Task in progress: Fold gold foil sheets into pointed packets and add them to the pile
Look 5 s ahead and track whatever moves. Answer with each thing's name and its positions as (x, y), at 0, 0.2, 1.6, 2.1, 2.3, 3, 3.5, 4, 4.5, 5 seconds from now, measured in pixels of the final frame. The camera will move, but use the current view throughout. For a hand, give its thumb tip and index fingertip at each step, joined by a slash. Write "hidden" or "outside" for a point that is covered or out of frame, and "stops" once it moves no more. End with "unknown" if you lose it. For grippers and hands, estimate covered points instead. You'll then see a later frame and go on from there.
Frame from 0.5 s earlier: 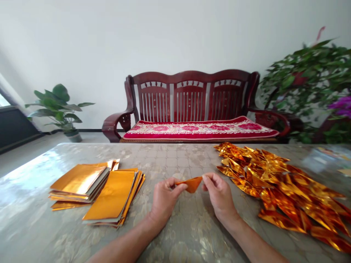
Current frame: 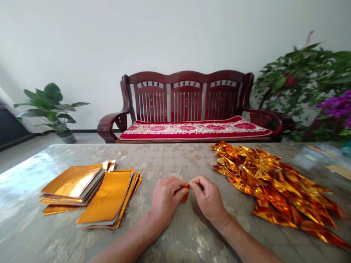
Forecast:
folded gold foil packet: (185, 192) (183, 196) (180, 199) (181, 197) (183, 198) (189, 188) (187, 187) (190, 180) (189, 183) (188, 182)
left hand: (185, 187)/(187, 189) (185, 186)/(186, 195) (179, 180)/(182, 188) (181, 181)/(182, 189) (185, 183)/(184, 192) (188, 185)/(188, 186) (181, 181)/(179, 191) (174, 171)/(180, 171) (185, 183)/(186, 178) (182, 180)/(178, 180)
right hand: (192, 181)/(192, 187) (190, 183)/(189, 189) (185, 189)/(179, 182) (188, 180)/(185, 185) (188, 180)/(186, 187) (193, 176)/(194, 177) (190, 180)/(190, 186) (195, 174)/(196, 182) (192, 176)/(193, 184) (194, 176)/(193, 183)

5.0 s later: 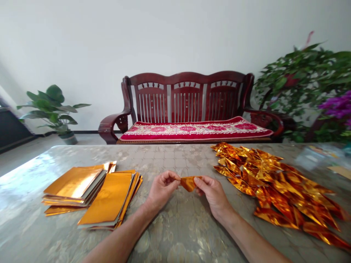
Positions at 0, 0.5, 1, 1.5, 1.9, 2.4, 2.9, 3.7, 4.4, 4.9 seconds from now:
folded gold foil packet: (189, 183) (185, 184) (185, 185) (186, 190) (187, 192) (184, 191) (185, 189) stops
left hand: (183, 181)/(179, 181) (178, 182)/(175, 180) (175, 183)/(178, 183) (178, 187)/(182, 188) (181, 191)/(183, 191) (178, 187)/(180, 191) (179, 190)/(181, 194) (181, 192)/(187, 190) stops
right hand: (195, 177)/(194, 184) (194, 180)/(191, 179) (196, 183)/(192, 177) (196, 188)/(188, 188) (195, 187)/(189, 189) (193, 193)/(189, 194) (193, 191)/(186, 194) (192, 191)/(184, 192) stops

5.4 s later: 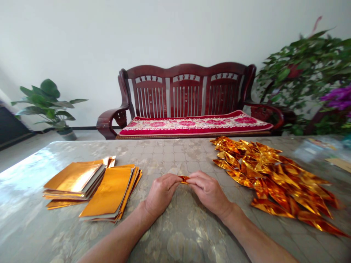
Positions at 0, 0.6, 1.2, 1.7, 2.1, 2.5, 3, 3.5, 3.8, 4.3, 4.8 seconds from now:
left hand: (179, 182)/(183, 183) (180, 183)/(185, 185) (182, 183)/(186, 185) (180, 179)/(183, 179) (176, 178)/(178, 185) (179, 179)/(181, 184) (180, 182)/(183, 186) (181, 183)/(182, 190) (179, 184)/(181, 191) (180, 180)/(183, 186) (175, 177)/(180, 173)
right hand: (189, 183)/(184, 183) (189, 183)/(184, 184) (190, 181)/(185, 183) (193, 179)/(183, 176) (193, 177)/(188, 170) (192, 178)/(187, 178) (190, 179)/(185, 179) (188, 182)/(182, 181) (187, 182)/(182, 184) (186, 180)/(182, 182) (191, 179)/(189, 175)

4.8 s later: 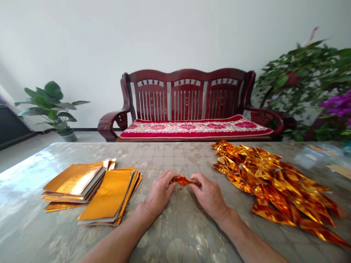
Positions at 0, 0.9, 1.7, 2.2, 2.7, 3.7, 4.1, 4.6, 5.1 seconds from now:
left hand: (175, 182)/(180, 178) (174, 184)/(178, 187) (174, 183)/(181, 185) (183, 186)/(185, 189) (183, 187)/(185, 191) (182, 186)/(183, 192) (182, 185)/(184, 190) (182, 186)/(184, 191) (177, 181)/(182, 183)
right hand: (191, 183)/(189, 180) (195, 185)/(186, 185) (197, 185)/(188, 188) (187, 186)/(188, 189) (190, 185)/(188, 189) (189, 186)/(185, 188) (188, 185)/(186, 188) (192, 185)/(190, 192) (190, 184)/(184, 183)

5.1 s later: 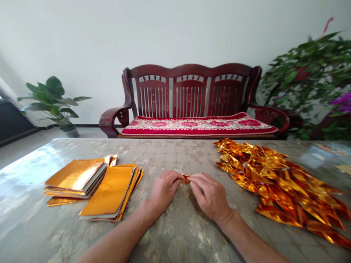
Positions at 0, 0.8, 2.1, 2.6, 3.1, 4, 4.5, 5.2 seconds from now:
folded gold foil packet: (185, 179) (187, 184) (185, 188) (186, 188) (186, 187) (183, 181) (185, 180) (186, 183)
left hand: (179, 178)/(184, 181) (187, 185)/(187, 187) (182, 181)/(185, 186) (181, 183)/(185, 186) (181, 185)/(183, 190) (174, 171)/(179, 172) (176, 181)/(184, 181) (179, 184)/(184, 186)
right hand: (193, 182)/(186, 180) (193, 182)/(189, 183) (191, 184)/(188, 186) (191, 183)/(188, 187) (192, 184)/(190, 189) (196, 181)/(187, 184) (197, 181)/(189, 183) (193, 184)/(186, 184)

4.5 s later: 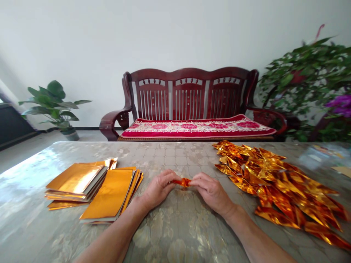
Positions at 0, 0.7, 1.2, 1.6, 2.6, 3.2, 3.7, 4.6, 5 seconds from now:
left hand: (175, 184)/(183, 184) (178, 187)/(184, 188) (179, 186)/(183, 188) (181, 186)/(182, 185) (184, 187)/(181, 188) (183, 189)/(182, 190) (185, 191)/(184, 194) (175, 185)/(179, 185) (176, 183)/(179, 184)
right hand: (196, 183)/(188, 185) (192, 187)/(185, 186) (189, 188)/(183, 187) (192, 185)/(186, 185) (191, 186)/(185, 187) (187, 189)/(182, 189) (191, 192)/(184, 191) (196, 187)/(187, 186) (198, 186)/(189, 186)

